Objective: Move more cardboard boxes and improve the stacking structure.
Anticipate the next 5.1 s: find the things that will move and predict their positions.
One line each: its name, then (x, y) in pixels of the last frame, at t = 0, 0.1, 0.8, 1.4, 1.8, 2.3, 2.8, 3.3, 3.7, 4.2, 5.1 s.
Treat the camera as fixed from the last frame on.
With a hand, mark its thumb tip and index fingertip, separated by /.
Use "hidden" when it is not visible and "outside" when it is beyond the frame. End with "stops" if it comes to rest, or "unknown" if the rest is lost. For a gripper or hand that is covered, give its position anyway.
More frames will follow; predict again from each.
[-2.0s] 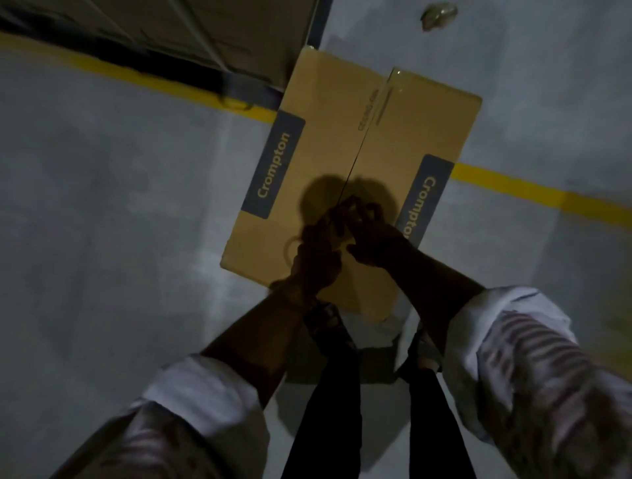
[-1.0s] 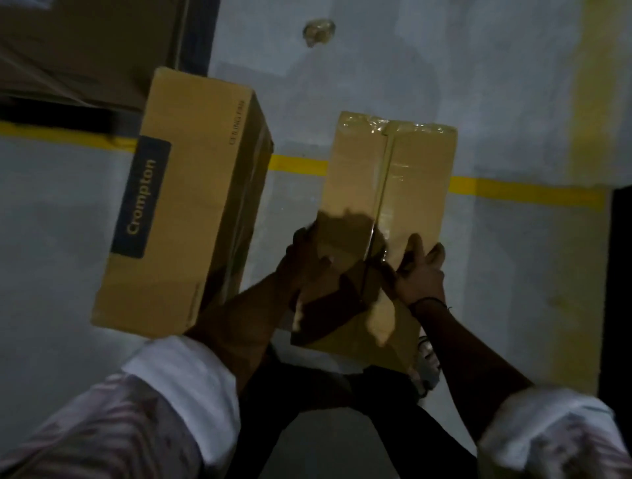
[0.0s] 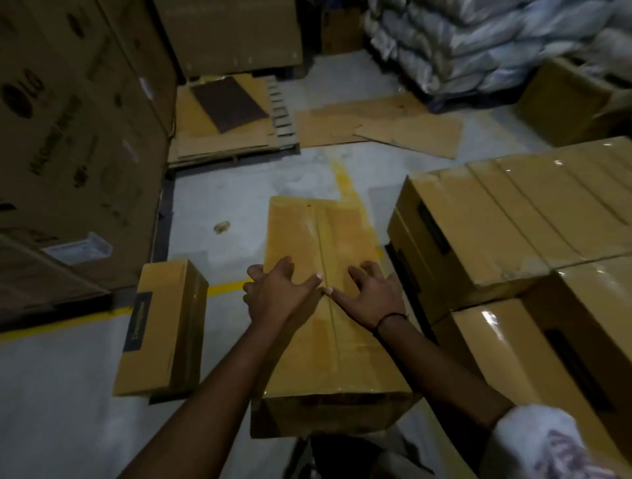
brown Crompton cardboard box: (331, 316) (362, 336) outside outside outside outside outside (619, 395) outside outside outside
left hand: (322, 272)/(289, 258) (357, 290)/(311, 267) outside outside outside outside outside (617, 409)/(576, 387) outside/(630, 454) outside outside
right hand: (328, 288)/(349, 270) (360, 305)/(382, 280) outside outside outside outside outside outside/(629, 382) outside outside outside

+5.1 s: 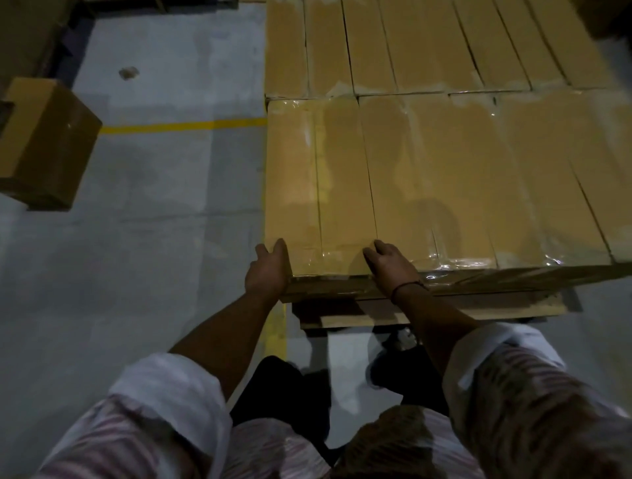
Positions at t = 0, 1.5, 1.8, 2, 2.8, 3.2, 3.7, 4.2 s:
brown Crompton cardboard box: (319, 190) (315, 194) (313, 189) (318, 181) (305, 165) (309, 170) (312, 170) (309, 164)
left hand: (283, 278)/(281, 246) (247, 319)/(230, 281) (253, 280)/(234, 252) (265, 240)/(243, 216) (247, 102)/(242, 103) (261, 95)/(261, 94) (267, 98)/(261, 94) (252, 91)/(257, 92)
right hand: (381, 273)/(366, 248) (370, 308)/(366, 265) (366, 270)/(364, 235) (367, 228)/(368, 196) (276, 109)/(283, 93) (278, 106)/(278, 94) (277, 112)/(277, 102) (278, 111)/(280, 90)

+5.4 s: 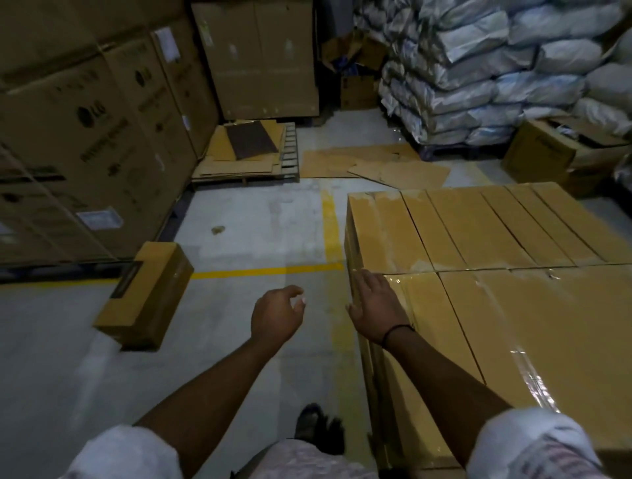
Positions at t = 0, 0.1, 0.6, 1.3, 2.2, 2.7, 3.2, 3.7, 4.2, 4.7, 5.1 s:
brown Crompton cardboard box: (145, 294) (145, 294) (145, 294) (145, 294) (145, 294) (158, 290) (189, 297) (203, 302) (187, 280) (200, 251) (225, 281)
left hand: (305, 298)/(302, 291) (291, 295)/(287, 289) (134, 283)/(133, 283) (55, 270)/(56, 270) (52, 252)/(54, 255) (96, 277)/(96, 277) (138, 290)/(140, 290) (160, 285)/(150, 279) (138, 227)/(142, 229) (120, 191)/(131, 185) (139, 206)/(163, 197)
right hand: (348, 304)/(355, 271) (330, 302)/(338, 270) (181, 278)/(191, 253) (104, 261)/(115, 246) (101, 241)/(116, 237) (106, 269)/(120, 265) (150, 271)/(168, 276) (176, 276)/(198, 275) (162, 232)/(182, 227) (132, 194)/(163, 197) (151, 211)/(186, 218)

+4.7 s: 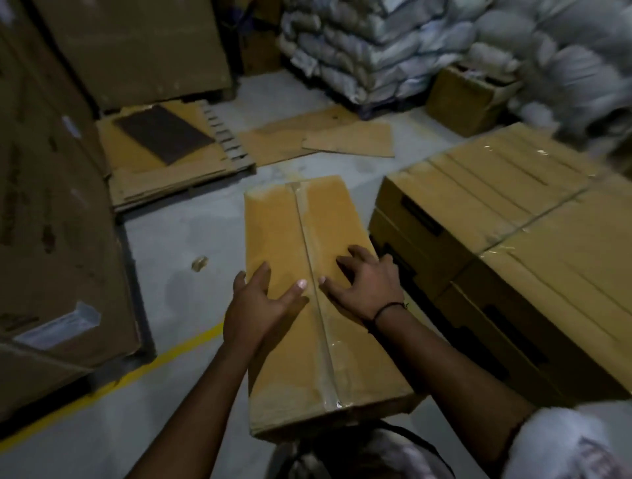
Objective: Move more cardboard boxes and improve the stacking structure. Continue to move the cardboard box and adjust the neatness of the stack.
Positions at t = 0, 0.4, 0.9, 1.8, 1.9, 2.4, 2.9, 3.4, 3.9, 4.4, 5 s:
brown Crompton cardboard box: (321, 306) (413, 330) (573, 369) (611, 300) (603, 289) (567, 303) (562, 293) (577, 283) (587, 275) (574, 279) (573, 281)
left hand: (304, 281)/(268, 261) (451, 299)/(404, 266) outside outside outside outside outside outside outside outside outside
right hand: (320, 278)/(339, 261) (458, 298)/(477, 285) outside outside outside outside outside outside outside outside outside

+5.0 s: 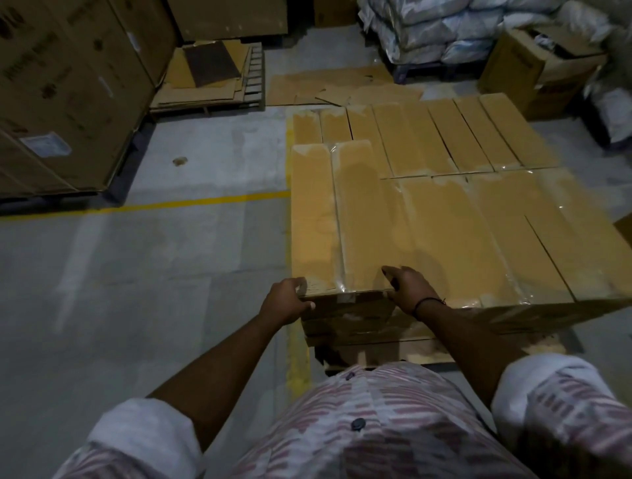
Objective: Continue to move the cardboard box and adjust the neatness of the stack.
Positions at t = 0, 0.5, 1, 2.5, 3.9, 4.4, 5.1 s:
brown Crompton cardboard box: (341, 223) (340, 223) (340, 219) (318, 211) (291, 141) (288, 134) (300, 148)
left hand: (316, 307)/(307, 288) (297, 304)/(301, 282) (291, 294)/(298, 286) (254, 218)/(246, 203) (268, 167)/(286, 154) (289, 156)/(306, 146) (291, 162)/(314, 148)
right hand: (386, 294)/(385, 267) (390, 290)/(384, 267) (386, 290)/(384, 270) (296, 206)/(301, 192) (288, 153)/(291, 148) (304, 157)/(335, 163) (309, 190)/(339, 207)

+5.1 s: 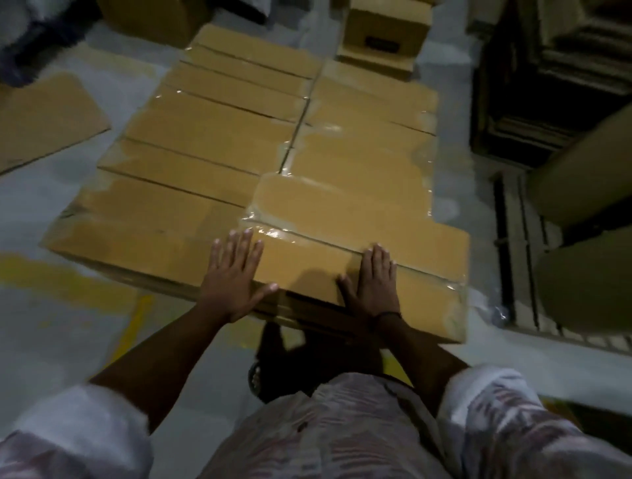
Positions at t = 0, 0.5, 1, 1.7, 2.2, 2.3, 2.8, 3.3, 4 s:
brown Crompton cardboard box: (355, 257) (357, 261) (387, 268) (386, 264) (372, 251) (373, 253) (369, 252) (236, 268) (236, 268)
left hand: (275, 281)/(258, 240) (427, 315)/(421, 262) (464, 351)/(466, 274) (487, 321)/(476, 257) (472, 268)/(468, 237) (473, 268)/(468, 235) (469, 266)/(467, 235) (523, 218)/(491, 201) (534, 151)/(514, 152)
right hand: (344, 274)/(370, 251) (494, 295)/(496, 304) (498, 308)/(485, 321) (488, 288)/(462, 295) (462, 260)/(444, 262) (465, 259)/(447, 264) (453, 254)/(431, 259) (544, 217)/(527, 214) (575, 139)/(567, 130)

